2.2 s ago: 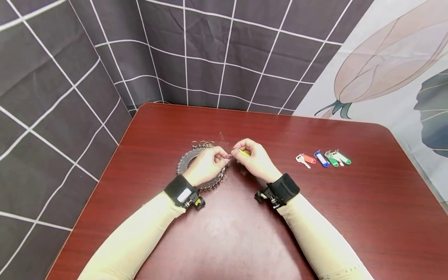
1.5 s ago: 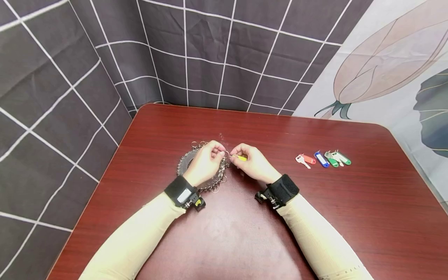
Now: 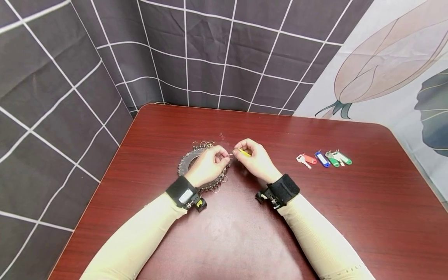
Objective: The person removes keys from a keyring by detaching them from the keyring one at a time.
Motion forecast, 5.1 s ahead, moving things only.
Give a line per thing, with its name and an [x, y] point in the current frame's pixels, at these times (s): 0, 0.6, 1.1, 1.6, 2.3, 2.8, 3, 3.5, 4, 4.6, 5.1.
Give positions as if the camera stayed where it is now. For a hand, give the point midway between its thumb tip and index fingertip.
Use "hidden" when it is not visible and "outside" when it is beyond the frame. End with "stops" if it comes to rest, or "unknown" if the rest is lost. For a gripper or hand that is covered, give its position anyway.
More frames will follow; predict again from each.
key with yellow tag: [244, 152] [240, 156] [241, 155] [241, 154] [241, 155] [243, 153] [243, 153] [238, 159] stops
right hand: [237, 151] [236, 157] [236, 155] [236, 155] [236, 156] [238, 152] [237, 152] [233, 161] [236, 162] [237, 156] [235, 161]

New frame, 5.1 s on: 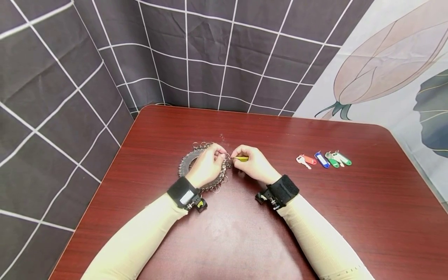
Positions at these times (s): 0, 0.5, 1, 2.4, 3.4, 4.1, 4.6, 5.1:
key with yellow tag: [241, 159] [242, 157] [243, 156] [242, 157] [244, 153] [243, 154] [247, 153] [283, 161]
right hand: [235, 161] [234, 159] [235, 155] [233, 157] [236, 153] [235, 155] [240, 154] [281, 157]

